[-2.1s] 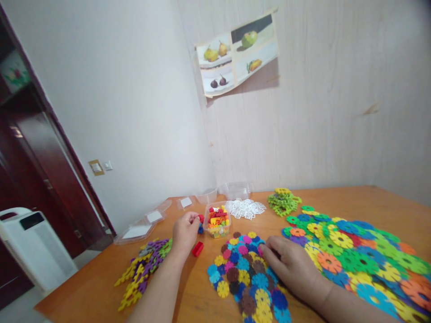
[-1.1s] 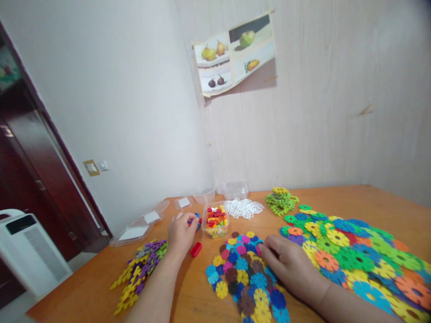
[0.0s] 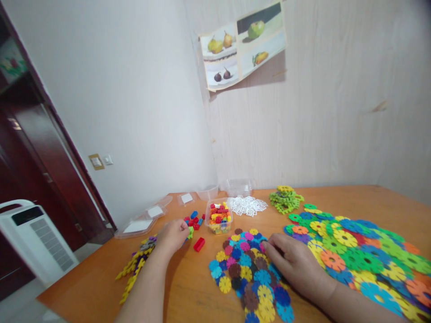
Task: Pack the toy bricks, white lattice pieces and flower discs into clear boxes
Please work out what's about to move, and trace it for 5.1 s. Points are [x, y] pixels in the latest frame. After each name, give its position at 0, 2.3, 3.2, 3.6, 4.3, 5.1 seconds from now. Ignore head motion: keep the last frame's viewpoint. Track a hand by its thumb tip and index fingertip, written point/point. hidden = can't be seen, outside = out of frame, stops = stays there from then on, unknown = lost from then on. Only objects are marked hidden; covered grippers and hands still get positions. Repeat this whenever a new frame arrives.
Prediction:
left hand: [186, 231]/[187, 234] [196, 217]/[197, 215] [198, 208]/[199, 205] [195, 222]/[196, 221] [203, 220]/[207, 215] [206, 207]/[208, 202]

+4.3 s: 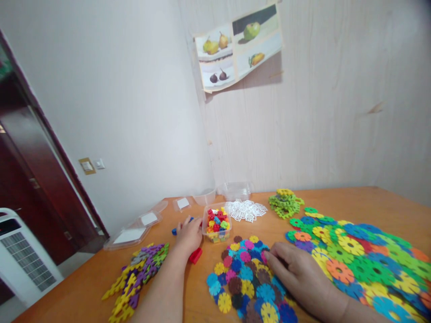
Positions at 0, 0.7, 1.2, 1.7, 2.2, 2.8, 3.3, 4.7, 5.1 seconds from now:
left hand: [200, 227]/[205, 221] [203, 214]/[205, 207] [201, 208]/[206, 209] [186, 228]/[187, 232] [188, 229]/[189, 230] [197, 213]/[198, 206] unknown

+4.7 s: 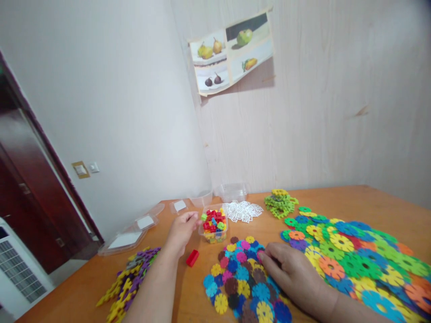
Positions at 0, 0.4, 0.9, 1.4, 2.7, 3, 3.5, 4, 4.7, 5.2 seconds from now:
left hand: [199, 214]/[200, 216] [206, 221]/[209, 221] [183, 229]/[183, 232] [192, 223]/[194, 220] unknown

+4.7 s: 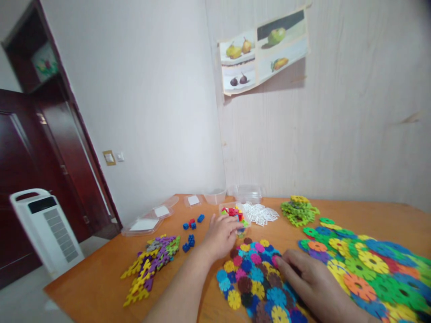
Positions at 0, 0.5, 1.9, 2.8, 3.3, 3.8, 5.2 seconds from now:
clear box of toy bricks: [234, 218] [236, 219] [236, 218] [225, 224] stops
left hand: [236, 232]/[245, 226] [231, 225]/[234, 217] [233, 229]/[238, 231] [216, 232]/[220, 235] [214, 228]/[219, 230] [207, 221]/[208, 219] [216, 209]/[216, 210]

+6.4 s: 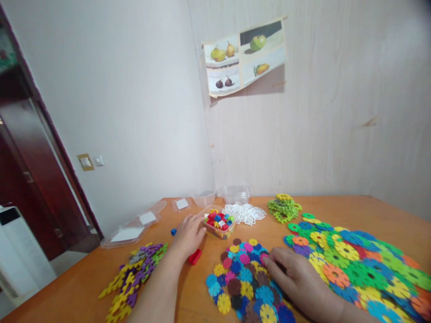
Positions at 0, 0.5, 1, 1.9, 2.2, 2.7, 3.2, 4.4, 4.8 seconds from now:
clear box of toy bricks: [219, 223] [216, 223] [214, 222] [210, 222] stops
left hand: [203, 228]/[207, 220] [212, 229]/[203, 231] [203, 232]/[200, 236] [181, 250]/[184, 247] [186, 221]/[186, 219] [182, 239]/[180, 244] [182, 238]/[180, 241] [183, 248]/[183, 247] [182, 216]/[184, 213]

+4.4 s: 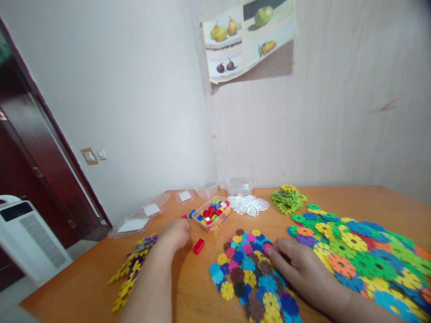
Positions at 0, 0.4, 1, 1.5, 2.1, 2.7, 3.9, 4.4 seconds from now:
left hand: [186, 238]/[187, 237] [184, 208]/[186, 204] [187, 226]/[191, 225] [195, 209]/[195, 208] [197, 220]/[202, 216] [198, 217]/[204, 215] unknown

